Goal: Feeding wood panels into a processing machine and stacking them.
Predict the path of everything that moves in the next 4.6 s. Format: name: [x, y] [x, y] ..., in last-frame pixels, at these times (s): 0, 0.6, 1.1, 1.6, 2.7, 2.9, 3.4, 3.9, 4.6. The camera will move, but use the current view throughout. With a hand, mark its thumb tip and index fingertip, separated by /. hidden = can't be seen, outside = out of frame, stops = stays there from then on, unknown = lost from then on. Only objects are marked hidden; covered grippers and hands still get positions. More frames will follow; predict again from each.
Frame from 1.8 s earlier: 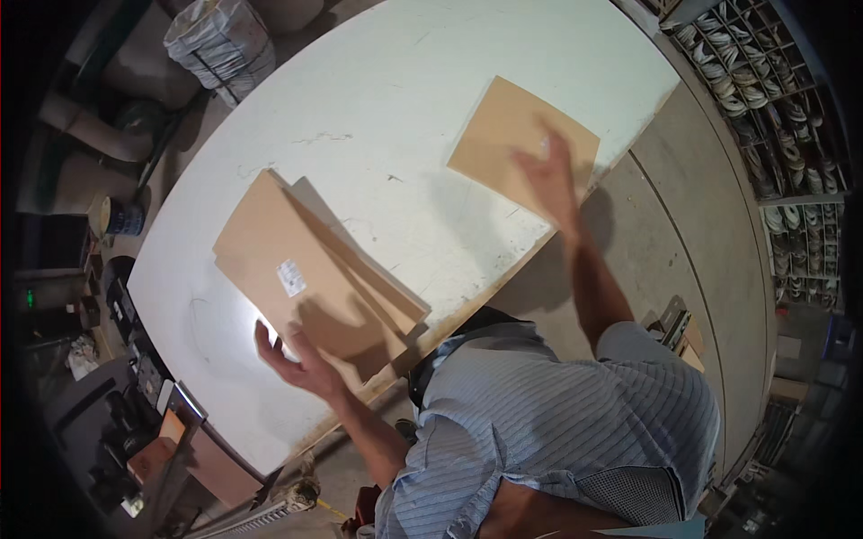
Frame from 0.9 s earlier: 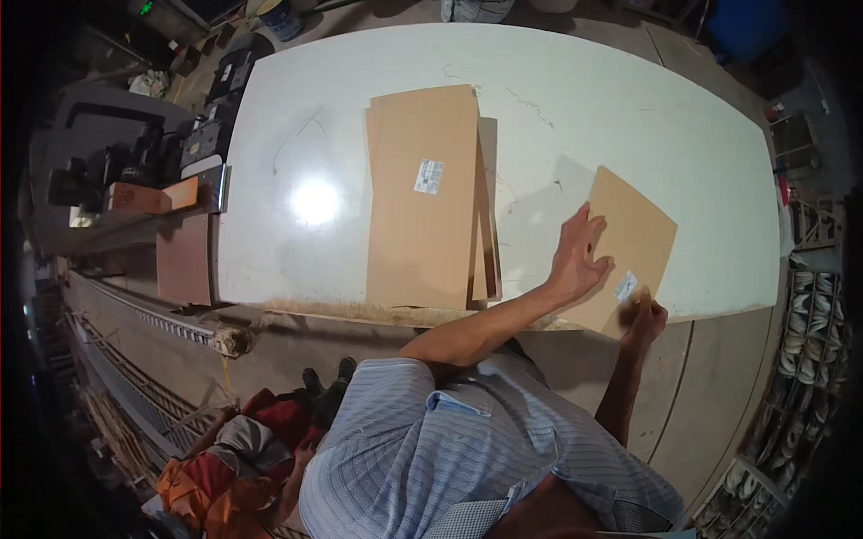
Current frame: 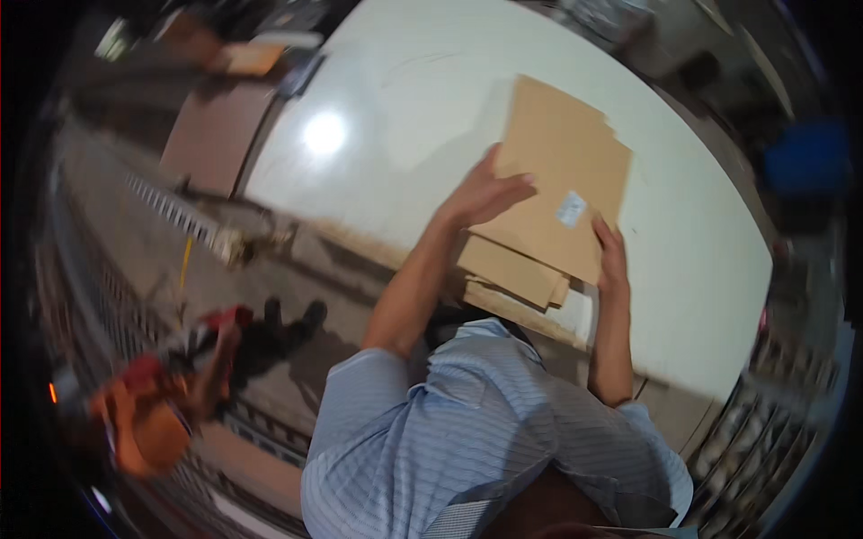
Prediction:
short wood panel with white label: [556, 199] [557, 234] [555, 227] [540, 264] [481, 389] [430, 439] [389, 511] [445, 532] [462, 509]
stack of long wood panels: [542, 195] [550, 245] [550, 241] [538, 274] [480, 387] [428, 437] [384, 511] [444, 535] [460, 510]
left hand: [531, 181]/[521, 154] [534, 263]/[506, 235] [535, 276]/[497, 265] [530, 328]/[492, 296] [505, 454]/[478, 432] [471, 490]/[451, 474] [419, 529]/[415, 521] outside [477, 527]/[479, 521]
right hand: [601, 222]/[590, 212] [608, 240]/[591, 237] [612, 219]/[595, 218] [586, 238]/[569, 237] [519, 331]/[506, 306] [424, 405]/[424, 392] [368, 521]/[370, 510] outside [448, 526]/[443, 519]

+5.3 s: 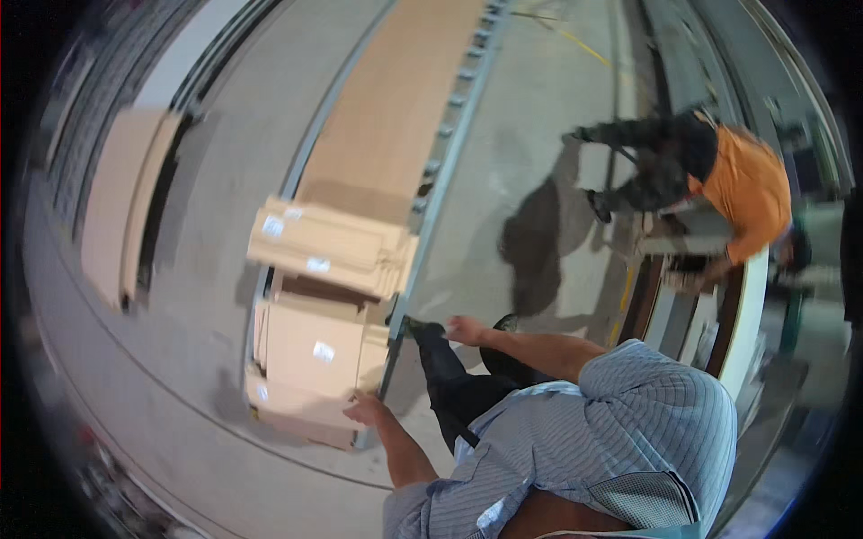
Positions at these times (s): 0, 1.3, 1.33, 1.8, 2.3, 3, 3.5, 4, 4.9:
left hand: [361, 389]/[344, 406] [624, 247]/[614, 247] [629, 249]/[618, 248] [647, 248]/[640, 249] [615, 252]/[608, 251] [620, 242]/[617, 243] [708, 176]/[704, 174] [815, 211]/[810, 218] [806, 207]/[802, 215]
right hand: [443, 338]/[447, 329] [617, 330]/[602, 334] [622, 329]/[605, 333] [658, 300]/[639, 299] [625, 292]/[623, 292] [744, 264]/[752, 268] [718, 272]/[722, 273] [717, 277]/[720, 276] [721, 280]/[724, 278]

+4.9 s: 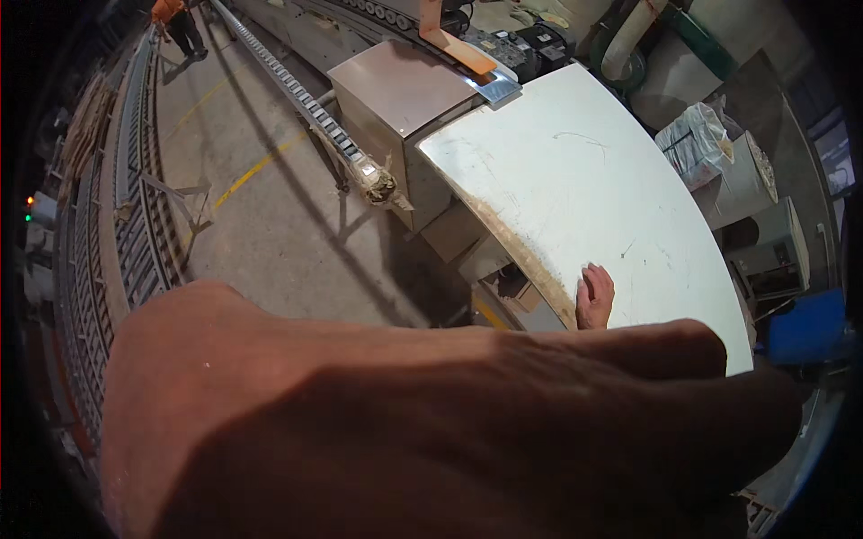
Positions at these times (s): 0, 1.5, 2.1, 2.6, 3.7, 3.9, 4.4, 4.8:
left hand: [492, 370]/[546, 313] [330, 220]/[348, 223] [326, 299]/[297, 283] [301, 297]/[299, 310] [363, 365]/[368, 370] [372, 364]/[375, 365] [383, 378]/[377, 380] [388, 378]/[384, 380]
right hand: [584, 284]/[587, 273] [592, 293]/[594, 275] [593, 290]/[596, 273] [594, 289]/[599, 273] [600, 285]/[607, 267] stops

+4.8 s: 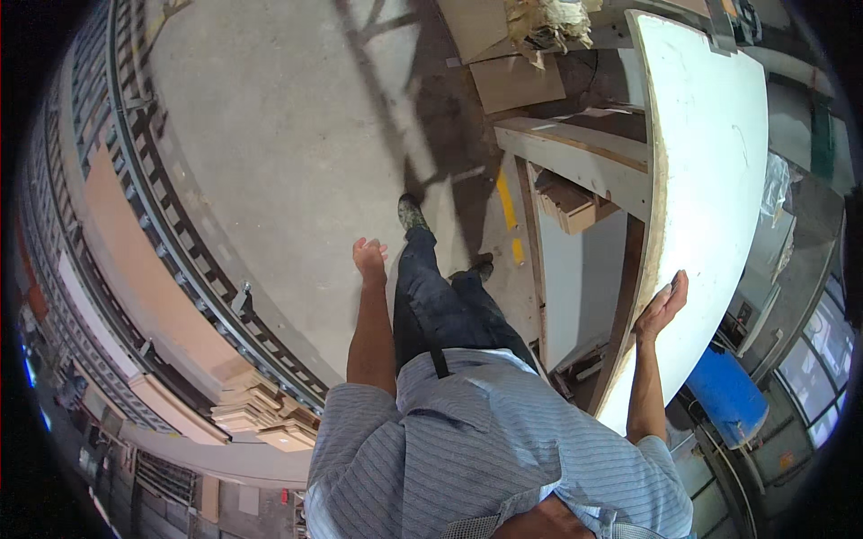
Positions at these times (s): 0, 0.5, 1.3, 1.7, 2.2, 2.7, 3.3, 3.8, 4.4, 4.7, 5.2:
left hand: [376, 239]/[367, 237] [379, 235]/[381, 237] [388, 244]/[391, 246] [384, 257]/[378, 250] [390, 249]/[376, 243] [392, 244]/[390, 254] [294, 265]/[276, 250] outside [254, 297]/[290, 214] [287, 312]/[351, 222] [451, 428]/[563, 367]
right hand: [668, 288]/[681, 274] [664, 283]/[676, 268] [667, 285]/[678, 271] [663, 288]/[676, 272] [665, 289]/[678, 273] [666, 284]/[680, 270] [672, 282]/[685, 268] [672, 277]/[685, 261] [668, 275]/[678, 258] [667, 271]/[679, 256] [661, 264]/[675, 253]

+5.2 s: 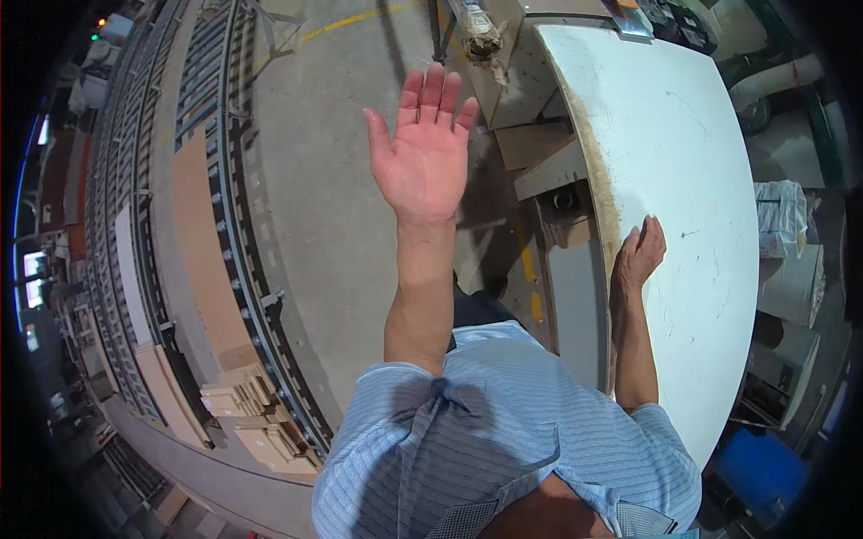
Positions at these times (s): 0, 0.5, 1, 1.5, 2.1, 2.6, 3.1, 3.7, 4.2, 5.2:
left hand: [366, 112]/[415, 73] [368, 218]/[376, 220] [378, 283]/[382, 283] [394, 259]/[396, 257] [402, 241]/[403, 239] [417, 216]/[419, 216] [421, 232]/[423, 232] [431, 227]/[433, 229] [416, 208]/[413, 204] [387, 223]/[389, 225]
right hand: [638, 230]/[650, 218] [635, 228]/[648, 216] [638, 231]/[650, 217] [643, 235]/[653, 221] [645, 240]/[657, 225] [643, 245]/[654, 227] stops

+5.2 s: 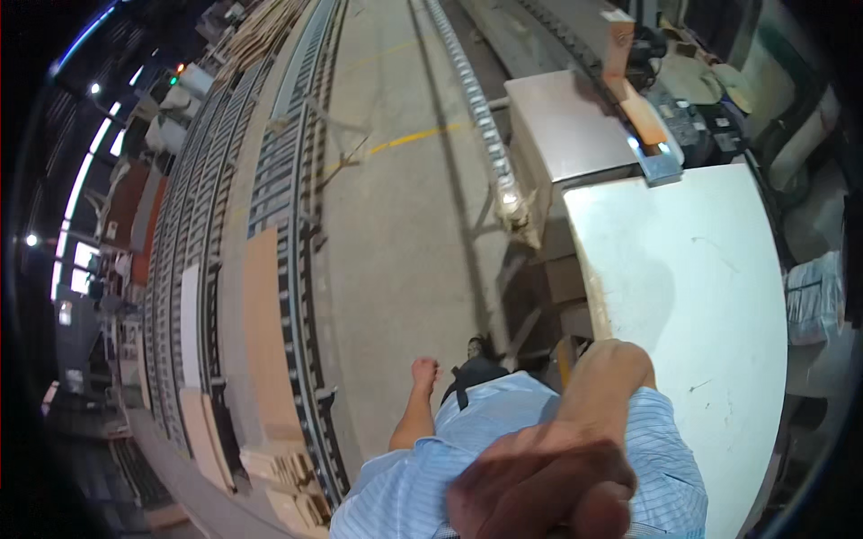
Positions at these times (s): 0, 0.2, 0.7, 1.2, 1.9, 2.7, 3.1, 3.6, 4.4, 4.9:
left hand: [436, 356]/[438, 357] [438, 333]/[440, 334] [439, 303]/[439, 302] [487, 271]/[487, 271] [463, 300]/[462, 301] [477, 294]/[478, 295] [470, 305]/[471, 307] [475, 299]/[475, 301] stops
right hand: outside outside/[474, 514] [564, 269]/[555, 280] [617, 322]/[618, 315] [610, 312]/[610, 305] [614, 313]/[615, 305] stops

